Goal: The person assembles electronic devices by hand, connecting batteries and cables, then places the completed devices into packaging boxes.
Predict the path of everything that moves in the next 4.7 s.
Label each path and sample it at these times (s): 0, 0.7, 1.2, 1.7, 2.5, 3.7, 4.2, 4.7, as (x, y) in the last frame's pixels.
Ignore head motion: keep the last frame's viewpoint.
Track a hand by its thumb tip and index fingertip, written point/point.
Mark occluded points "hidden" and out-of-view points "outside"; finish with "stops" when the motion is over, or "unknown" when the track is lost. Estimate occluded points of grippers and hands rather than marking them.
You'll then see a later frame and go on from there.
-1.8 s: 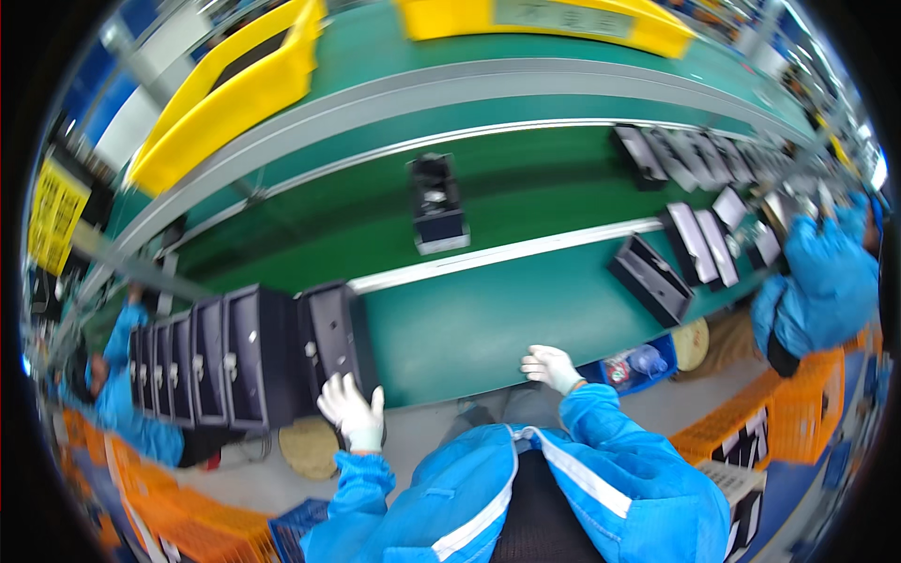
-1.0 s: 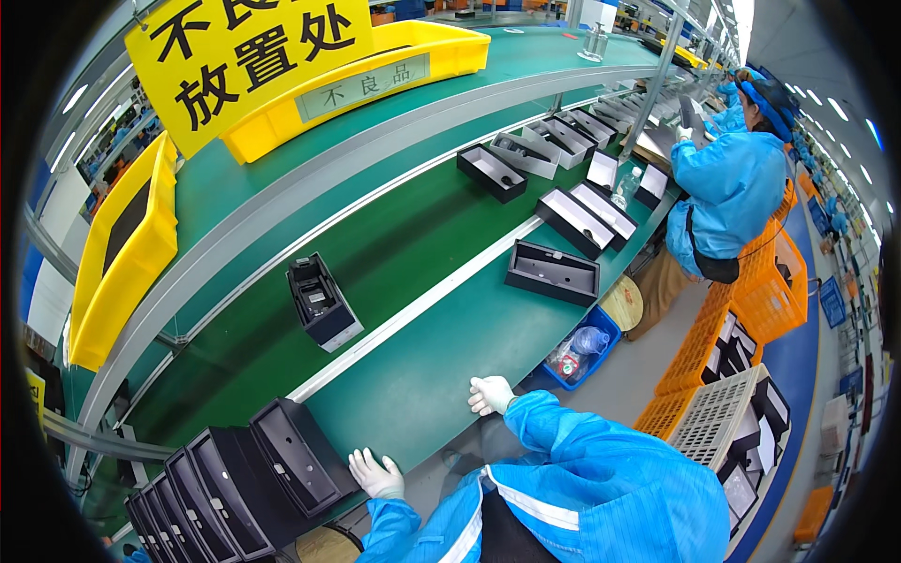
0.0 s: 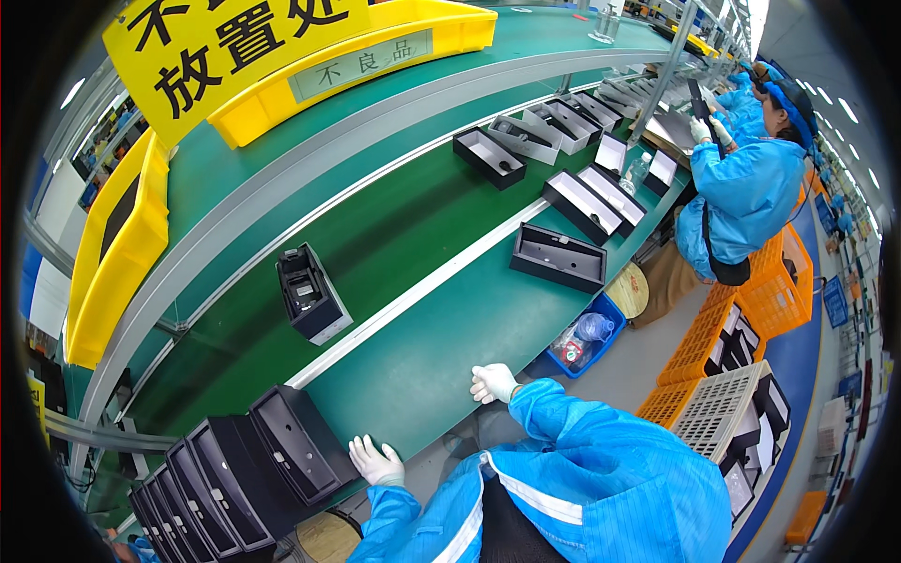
dark inner tray: (559, 256) (559, 256) (559, 256) (559, 256) (559, 256) (276, 444) (284, 445) (354, 395)
white box base: (524, 138) (524, 138) (524, 138) (534, 143) (445, 338) (427, 341) (452, 341) (431, 352)
white box base: (553, 127) (553, 127) (553, 127) (561, 130) (498, 301) (484, 317) stops
black handheld terminal: (524, 134) (524, 134) (524, 134) (534, 139) (446, 334) (427, 341) (452, 340) (434, 348)
black handheld terminal: (555, 122) (555, 122) (555, 122) (555, 124) (492, 298) (481, 314) stops
left hand: (383, 447)/(365, 438) (375, 456)/(358, 443) (383, 444)/(358, 441) (379, 458)/(356, 454) (430, 414)/(414, 395) (342, 489)/(304, 483) (338, 481)/(319, 467) (392, 423)/(387, 413)
right hand: (473, 369)/(475, 380) (550, 183)/(547, 192) (541, 151)/(548, 150) (552, 140)/(553, 142) (503, 341)/(513, 346) (316, 439)/(304, 435) (501, 387)/(498, 380) (467, 406)/(463, 403)

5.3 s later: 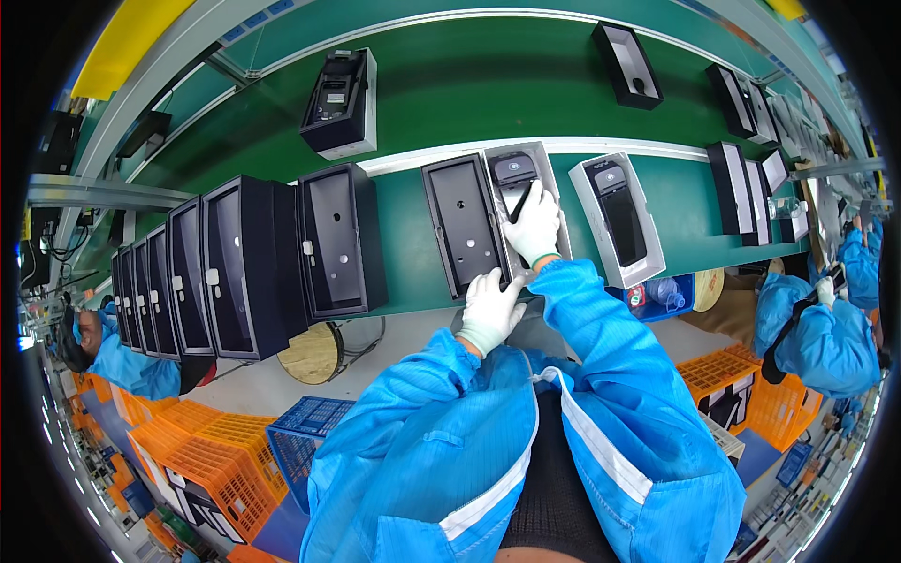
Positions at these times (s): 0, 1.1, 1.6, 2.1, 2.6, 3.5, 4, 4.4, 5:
dark inner tray: (463, 222) (434, 200) (434, 200) (434, 200) (434, 200) (463, 222) (457, 220) (519, 229) (457, 51)
white box base: (527, 201) (527, 201) (527, 201) (527, 201) (527, 201) (539, 214) (550, 225) (509, 146) (466, 96)
black handheld terminal: (518, 190) (471, 209) (489, 209) (457, 217) (460, 235) (462, 221) (455, 217) (516, 225) (458, 35)
black battery cover: hidden (490, 239) (506, 244) (546, 214) (544, 221) (544, 221) (552, 234) hidden hidden
left hand: (520, 307)/(519, 277) (457, 181)/(485, 177) (494, 188)/(493, 183) (439, 183)/(472, 181) (440, 208)/(480, 213) (436, 231)/(428, 224) (425, 228)/(420, 243) (480, 229)/(472, 244) (441, 234)/(430, 214)
right hand: (505, 218)/(540, 183) (517, 281)/(518, 235) (500, 275)/(514, 225) (505, 266)/(526, 217) (498, 220)/(484, 221) (570, 273)/(593, 250) (588, 283)/(602, 274) (541, 264)/(540, 251) (507, 136)/(513, 117)

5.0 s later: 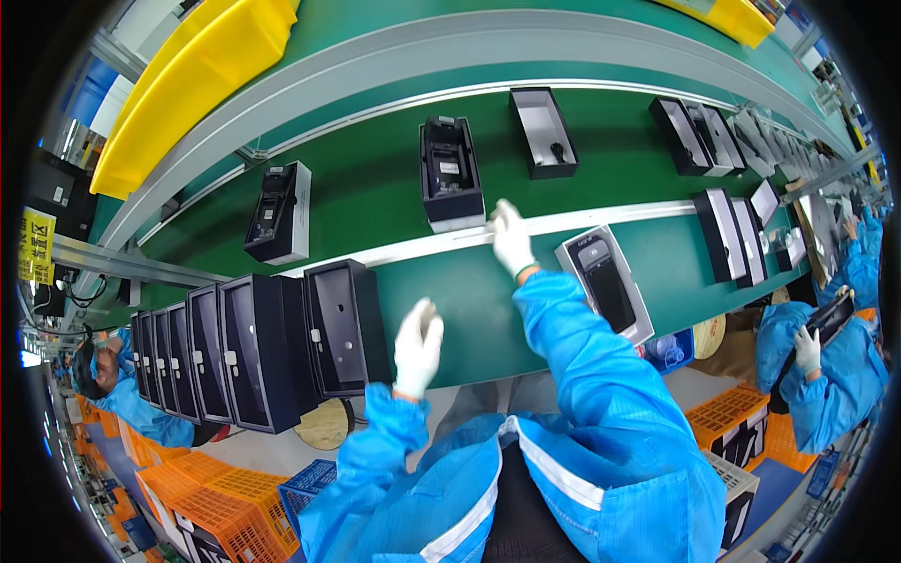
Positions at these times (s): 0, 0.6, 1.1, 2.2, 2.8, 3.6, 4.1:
dark inner tray: (338, 328) (338, 328) (338, 328) (440, 306) (443, 304) (407, 293) (407, 293)
white box base: (605, 286) (605, 286) (603, 291) (495, 295) (501, 285) stops
black handheld terminal: (602, 281) (602, 281) (602, 284) (491, 283) (515, 269) (445, 312) (457, 302)
dark box lid with cable: (543, 131) (627, 174) (692, 252) stops
left hand: (436, 321)/(425, 303) (469, 359)/(465, 344) (428, 358)/(401, 336) (503, 367)/(476, 334) (507, 355)/(487, 326) (421, 283)/(450, 269) (461, 282)/(456, 274)
right hand: (495, 219)/(499, 200) (643, 220)/(653, 210) (636, 314)/(640, 308) (501, 307)/(513, 279) (513, 280)/(523, 248) (489, 371)/(488, 330) (470, 369)/(481, 318)

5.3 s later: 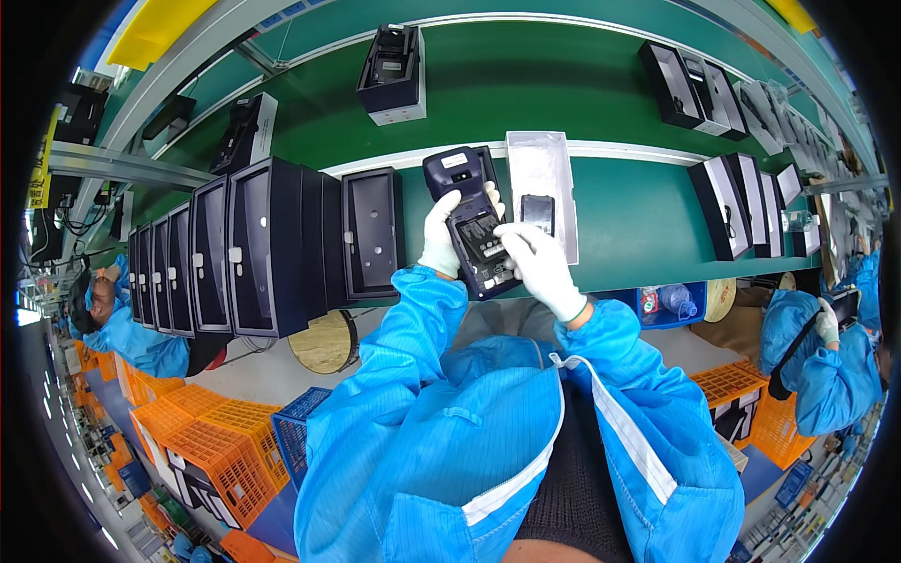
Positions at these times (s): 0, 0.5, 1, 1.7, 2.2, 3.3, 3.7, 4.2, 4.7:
dark inner tray: (486, 166) (486, 166) (471, 212) (523, 190) (527, 87) (433, 69) stops
dark inner tray: (372, 232) (372, 232) (372, 232) (372, 232) (372, 232) (372, 232) (371, 241) (473, 224) (481, 223)
white box base: (542, 194) (542, 194) (541, 199) (549, 228) (526, 153) (441, 111) stops
white box base: hidden hidden (691, 90) (691, 90) (691, 90) (698, 89) (598, 177) (531, 209) (539, 205)
black handheld terminal: (472, 222) (469, 210) (471, 210) (511, 193) (515, 87) (430, 56) stops
black handheld terminal: hidden hidden (690, 83) (690, 83) (690, 83) (704, 78) (592, 162) (528, 198) (544, 185)
flat black battery: (481, 235) (497, 218) hidden hidden hidden hidden hidden hidden hidden
left hand: (455, 192)/(487, 187) (463, 192)/(443, 183) (445, 214)/(439, 225) (475, 200)/(469, 213) (471, 201)/(460, 188) (496, 276)/(490, 262) (389, 306)/(387, 288) (505, 300)/(501, 279) (525, 304)/(508, 261)
right hand: (506, 237)/(498, 234) (495, 241)/(497, 225) (573, 248)/(574, 243) (547, 253)/(550, 243) (529, 160)/(532, 161) (701, 124)/(697, 118) (642, 253)/(638, 243) (534, 256)/(540, 241) (533, 200)/(565, 161)

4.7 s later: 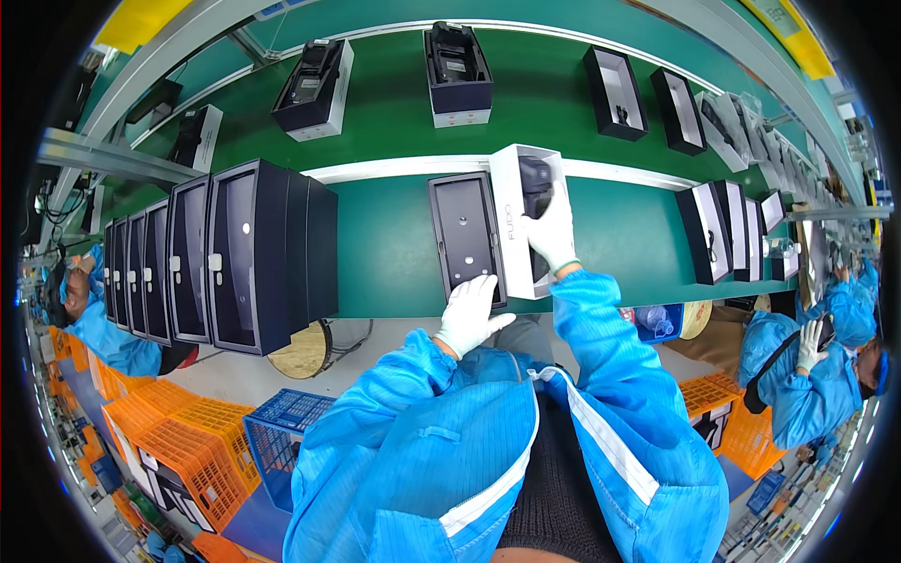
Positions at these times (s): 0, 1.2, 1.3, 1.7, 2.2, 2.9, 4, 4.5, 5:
dark inner tray: (466, 236) (446, 222) stops
black handheld terminal: (536, 204) (497, 235) (498, 236) (499, 239) (497, 228) (489, 229) (460, 236) (473, 242) (448, 247)
black battery cover: hidden (505, 261) (504, 263) (507, 270) (510, 269) (501, 256) (535, 231) stops
flat black battery: hidden hidden hidden hidden hidden hidden (466, 256) (482, 252) (501, 258)
left hand: (508, 319)/(492, 276) (483, 213)/(514, 213) (482, 214)/(513, 214) (486, 219)/(514, 222) (501, 223)/(503, 226) (465, 201)/(505, 222) (426, 216)/(482, 219) (448, 217)/(496, 225) (446, 240)/(449, 241)
right hand: (520, 215)/(554, 177) (514, 308)/(516, 257) (517, 309)/(517, 261) (518, 314)/(518, 266) (510, 296)/(512, 253) (521, 289)/(523, 251) (540, 264)/(530, 278) (500, 270)/(501, 245) (509, 273)/(509, 260)

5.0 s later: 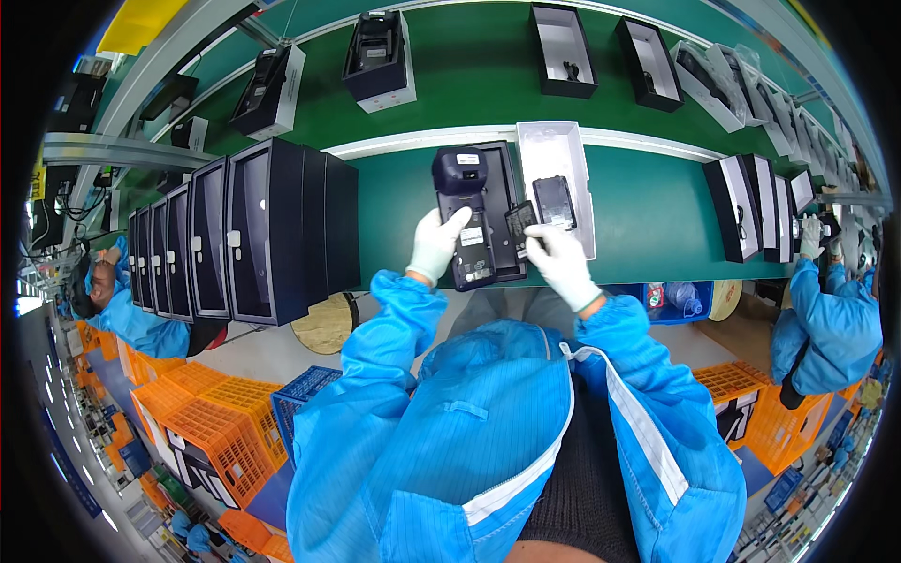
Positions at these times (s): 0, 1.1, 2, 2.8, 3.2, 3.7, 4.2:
dark inner tray: (496, 197) (509, 209) (450, 70) (415, 55) stops
white box base: (556, 189) (558, 188) (453, 132) (412, 94) stops
black handheld terminal: (466, 215) (508, 205) (449, 61) (414, 46) stops
pair of dark box lids with cables: (605, 56) (605, 56) (605, 56) (572, 49) (776, 211) (785, 223) (785, 223)
left hand: (466, 210)/(470, 211) (471, 207)/(462, 220) (453, 251)/(442, 233) (445, 286)/(436, 269) (513, 254)/(507, 236) (568, 248)/(560, 231) (665, 187)/(669, 161)
right hand: (530, 243)/(530, 230) (576, 247)/(562, 230) (482, 122)/(474, 118) (562, 84)/(568, 90) (778, 241)/(781, 239) (723, 105)/(728, 105) (689, 100)/(684, 95)

